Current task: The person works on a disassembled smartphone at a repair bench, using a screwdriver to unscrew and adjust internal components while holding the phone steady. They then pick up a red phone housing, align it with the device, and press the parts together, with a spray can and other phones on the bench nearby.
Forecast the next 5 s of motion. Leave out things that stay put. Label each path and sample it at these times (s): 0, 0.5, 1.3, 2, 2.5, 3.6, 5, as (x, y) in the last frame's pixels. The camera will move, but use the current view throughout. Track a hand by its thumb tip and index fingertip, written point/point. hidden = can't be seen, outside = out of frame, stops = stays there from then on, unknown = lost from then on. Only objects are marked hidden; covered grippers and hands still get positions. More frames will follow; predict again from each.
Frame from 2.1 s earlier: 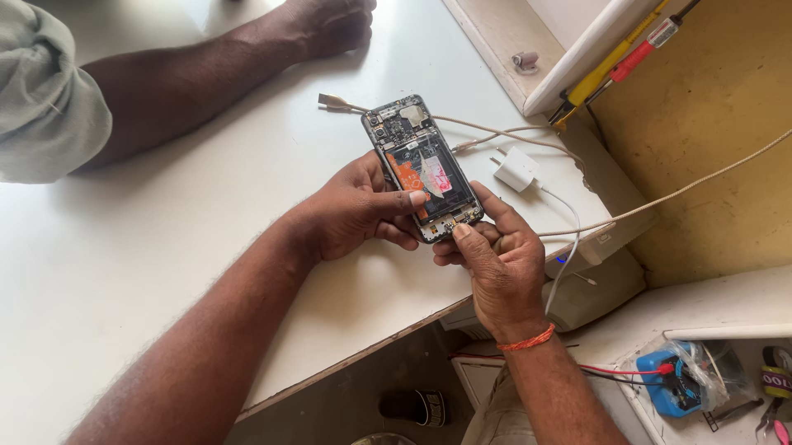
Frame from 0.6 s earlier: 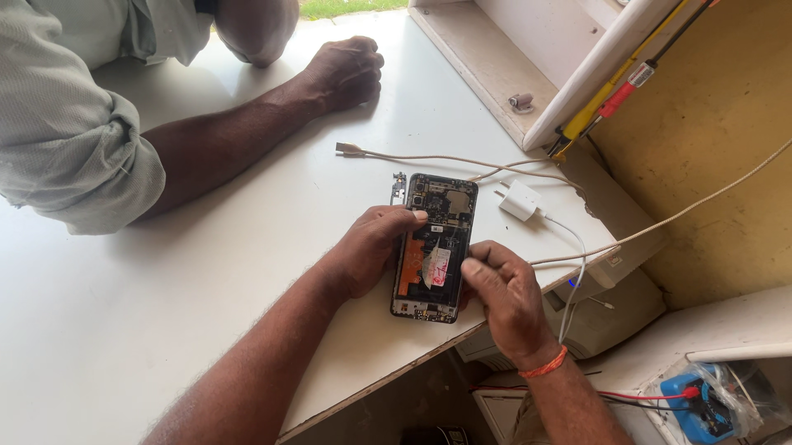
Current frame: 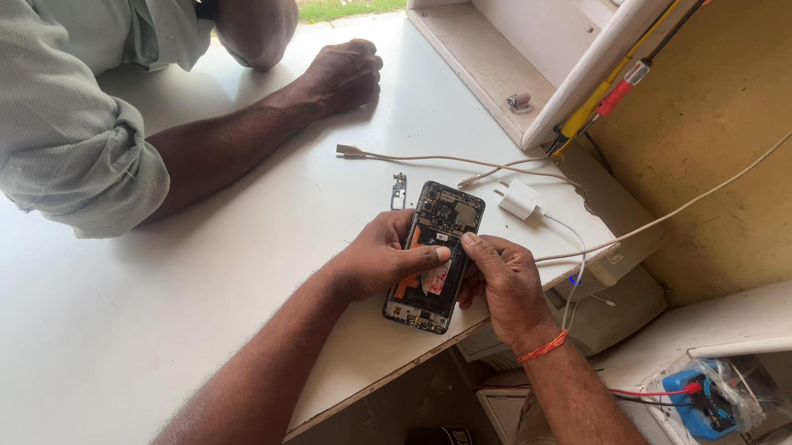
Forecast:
disassembled smartphone: (433, 257) (438, 259) (446, 218) (454, 206) (443, 201) (445, 199) (451, 199)
left hand: (447, 255)/(447, 245) (447, 262)/(449, 247) (436, 247)/(448, 215) (449, 238)/(453, 197) (431, 221)/(438, 206) (433, 221)/(441, 195) (438, 242)/(440, 199)
right hand: (470, 238)/(460, 267) (464, 240)/(453, 258) (476, 256)/(457, 241) (474, 265)/(466, 235) (493, 257)/(466, 221) (481, 265)/(464, 230) (473, 257)/(464, 224)

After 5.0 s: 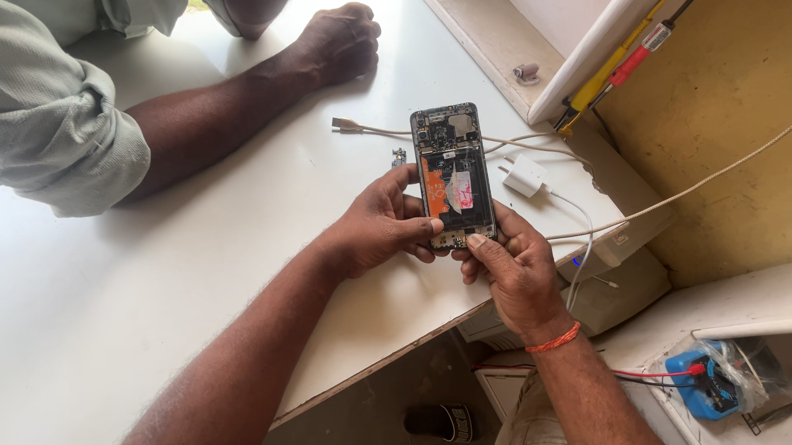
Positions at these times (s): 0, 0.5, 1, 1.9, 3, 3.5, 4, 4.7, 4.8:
disassembled smartphone: (453, 177) (435, 175) (342, 139) (360, 151) (368, 134) (376, 142) (402, 151) (412, 158) (413, 158)
small black speaker cover plate: (398, 159) (398, 159) (398, 159) (409, 236) (437, 228) (467, 206) (476, 216) (471, 230) (478, 234)
left hand: (440, 221)/(442, 176) (430, 192)/(427, 172) (324, 148)/(337, 131) (337, 131)/(354, 135) (362, 154)/(368, 123) (373, 178)/(375, 130) (392, 190)/(403, 135) (402, 196)/(414, 142) (404, 194)/(416, 141)
right hand: (476, 237)/(467, 203) (469, 236)/(460, 208) (471, 240)/(460, 215) (420, 264)/(418, 246) (458, 236)/(450, 218) (484, 220)/(475, 215) (489, 226)/(486, 212) (495, 228)/(495, 210) (500, 225)/(497, 207)

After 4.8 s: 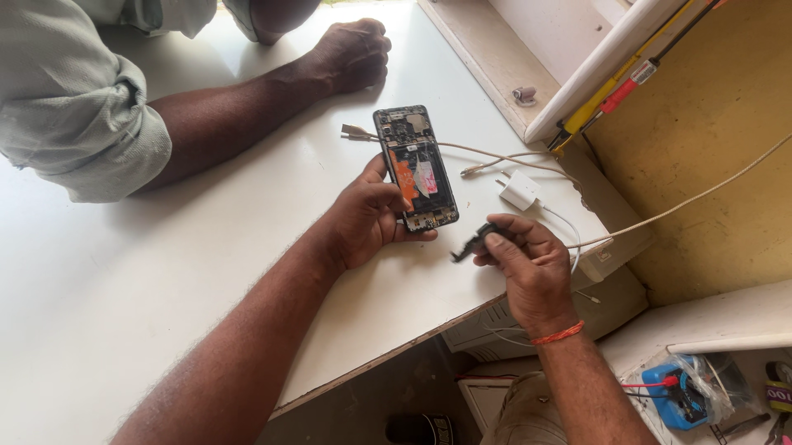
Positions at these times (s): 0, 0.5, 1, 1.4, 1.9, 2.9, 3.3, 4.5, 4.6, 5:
disassembled smartphone: (415, 168) (430, 178) (432, 180) (424, 177) (422, 177) (424, 175) (422, 174) (428, 183) stops
small black speaker cover plate: (474, 242) (446, 237) (437, 236) (438, 234) (435, 231) (435, 221) (430, 222) (445, 223) stops
left hand: (405, 201)/(418, 152) (412, 218)/(426, 158) (417, 225)/(435, 164) (412, 212)/(426, 159) (416, 219)/(425, 166) (413, 202)/(430, 164) (420, 215)/(427, 163) (423, 217)/(432, 183) (425, 219)/(433, 183) (431, 224)/(435, 181)
right hand: (493, 236)/(491, 219) (444, 243)/(442, 229) (434, 236)/(432, 225) (437, 234)/(445, 208) (435, 229)/(442, 215) (437, 233)/(439, 208) (437, 233)/(432, 212) (467, 214)/(457, 210) stops

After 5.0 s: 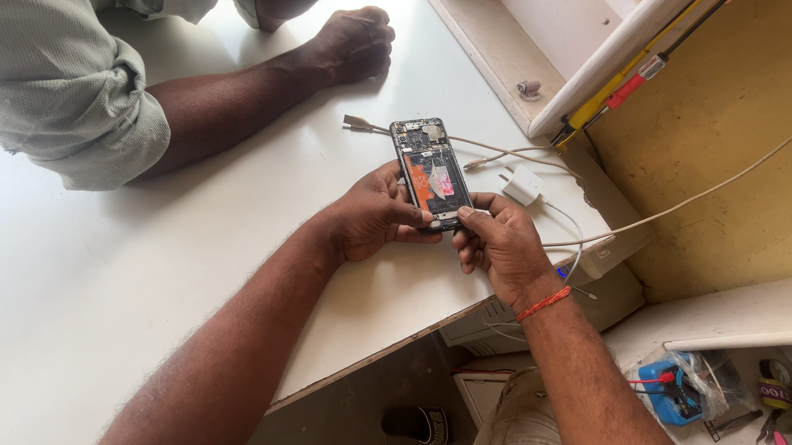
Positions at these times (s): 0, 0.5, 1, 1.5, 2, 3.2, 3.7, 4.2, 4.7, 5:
disassembled smartphone: (432, 174) (432, 173) (434, 173) (426, 173) (413, 168) (427, 164) (423, 164) (428, 167) (423, 178) (404, 166)
small black speaker cover plate: (447, 220) (449, 219) (451, 224) (444, 220) (434, 210) (448, 208) (444, 208) (448, 212) (433, 228) (417, 218)
silver precision screwdriver: hidden hidden hidden hidden hidden hidden hidden (715, 355) (483, 256) (540, 237)
left hand: (431, 217)/(436, 174) (428, 219)/(435, 169) (429, 228)/(436, 171) (423, 221)/(426, 170) (409, 213)/(411, 165) (422, 197)/(423, 159) (419, 197)/(420, 158) (424, 201)/(425, 162) (412, 209)/(423, 172) (395, 202)/(401, 161)
right hand: (465, 210)/(456, 205) (475, 204)/(462, 205) (449, 213)/(457, 203) (468, 204)/(453, 209) (468, 220)/(465, 222) unknown

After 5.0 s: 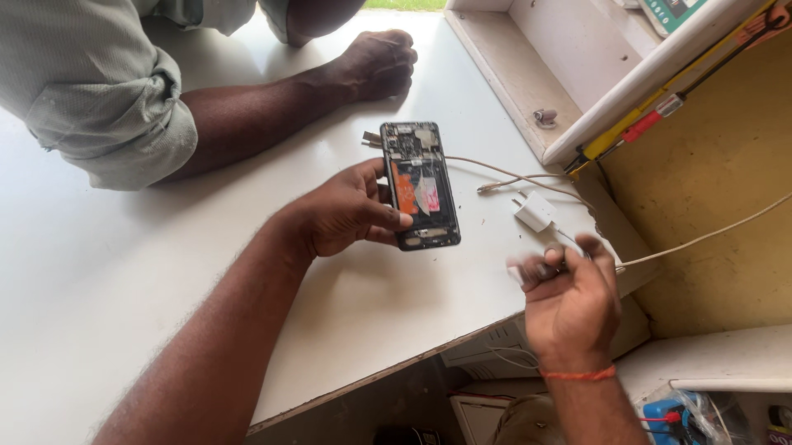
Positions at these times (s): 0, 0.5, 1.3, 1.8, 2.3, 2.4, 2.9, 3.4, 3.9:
disassembled smartphone: (420, 185) (437, 215) (427, 245) stops
small black speaker cover plate: (429, 237) (448, 265) (445, 286) (453, 279) (454, 271) stops
silver precision screwdriver: (551, 265) (496, 263) (492, 266) (536, 247) (521, 264) (526, 260) (492, 268) (486, 270) (481, 270)
left hand: (409, 220)/(416, 180) (423, 224)/(426, 189) (435, 273)/(436, 206) (440, 267)/(426, 206) (424, 280)/(438, 212) (425, 284)/(437, 213) (423, 291)/(437, 213) stops
right hand: (572, 243)/(574, 228) (468, 246)/(459, 256) (460, 264)/(472, 264) (542, 222)/(534, 201) (522, 257)/(565, 219) (525, 258)/(572, 220) (490, 269)/(521, 227) (485, 272)/(515, 230) (479, 271)/(507, 228)

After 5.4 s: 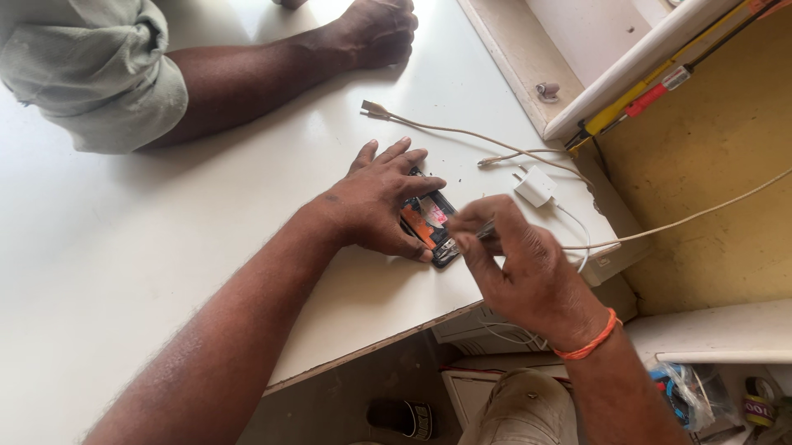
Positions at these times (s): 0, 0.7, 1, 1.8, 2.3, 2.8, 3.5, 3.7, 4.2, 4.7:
silver precision screwdriver: (476, 235) (470, 236) (471, 243) (475, 239) (487, 241) (502, 229) (496, 230) (494, 230) (490, 216) (485, 216)
left hand: (425, 270)/(441, 185) (426, 266)/(440, 183) (427, 267)/(438, 184) (426, 265)/(430, 170) (418, 268)/(425, 176) (431, 240)/(420, 180) (430, 242)/(420, 178) (429, 242)/(422, 180) stops
right hand: (454, 241)/(470, 221) (451, 245)/(472, 224) (451, 242)/(475, 225) (454, 242)/(474, 219) (492, 235)/(535, 191) (504, 229)/(536, 195) (499, 232)/(528, 197) (497, 232)/(525, 198) (476, 216)/(495, 196) (452, 219)/(476, 195)

